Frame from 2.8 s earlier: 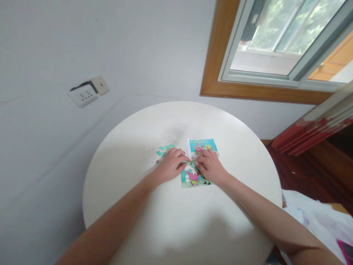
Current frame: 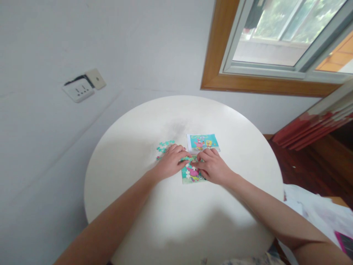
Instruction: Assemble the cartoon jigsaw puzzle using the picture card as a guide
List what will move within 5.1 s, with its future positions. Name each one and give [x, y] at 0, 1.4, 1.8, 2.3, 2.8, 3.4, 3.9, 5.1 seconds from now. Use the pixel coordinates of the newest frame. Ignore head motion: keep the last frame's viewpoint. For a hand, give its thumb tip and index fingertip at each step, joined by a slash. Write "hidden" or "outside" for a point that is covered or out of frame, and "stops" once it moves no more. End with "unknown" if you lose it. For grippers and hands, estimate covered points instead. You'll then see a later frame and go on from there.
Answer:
pink and teal jigsaw piece: [158, 158] [158, 158] [159, 156] [184, 150] [193, 159] [195, 162] [193, 165] [198, 159]
left hand: [187, 161]/[192, 158] [145, 134]/[150, 131] [150, 134]/[156, 133] [162, 138]/[167, 137] [185, 163]/[187, 163] [188, 167]/[190, 166] [191, 170]/[191, 167] [185, 159]/[186, 160]
right hand: [200, 168]/[191, 166] [162, 162]/[162, 159] [163, 158]/[159, 161] [190, 153]/[185, 151] [201, 159]/[194, 159] [200, 162]/[195, 163] [197, 163]/[192, 165] [200, 160]/[198, 160]

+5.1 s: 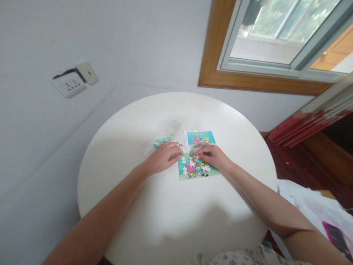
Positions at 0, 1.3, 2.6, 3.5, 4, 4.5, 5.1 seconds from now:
pink and teal jigsaw piece: [195, 155] [189, 156] [189, 159] stops
left hand: [182, 156]/[183, 157] [184, 160]/[185, 161] [185, 162]/[188, 162] [184, 162]/[188, 161] [184, 162]/[188, 161] [183, 157]/[186, 157] [160, 138]/[165, 137]
right hand: [197, 156]/[195, 156] [191, 157]/[189, 158] [194, 164]/[191, 156] [195, 162]/[191, 156] [196, 161]/[191, 159] [196, 162]/[192, 163] [196, 156]/[191, 157]

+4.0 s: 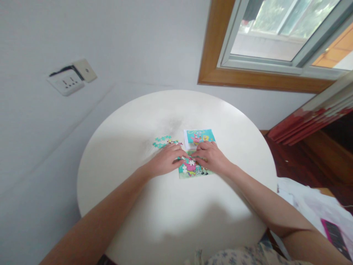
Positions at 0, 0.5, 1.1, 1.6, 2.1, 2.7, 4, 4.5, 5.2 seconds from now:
pink jigsaw piece with cartoon eyes: [180, 144] [180, 144] [180, 144] [180, 144] [180, 147] [190, 160] [192, 162] stops
left hand: [184, 160]/[188, 160] [182, 156]/[186, 156] [160, 137]/[164, 136] [161, 139]/[166, 137] [168, 143]/[174, 143] [187, 165]/[187, 160] stops
right hand: [196, 160]/[191, 158] [196, 160]/[192, 161] [195, 155]/[191, 156] [182, 145]/[180, 144] [184, 147]/[182, 146] [194, 160]/[190, 161] [197, 161]/[193, 164] [196, 166]/[192, 161] [196, 165]/[193, 164]

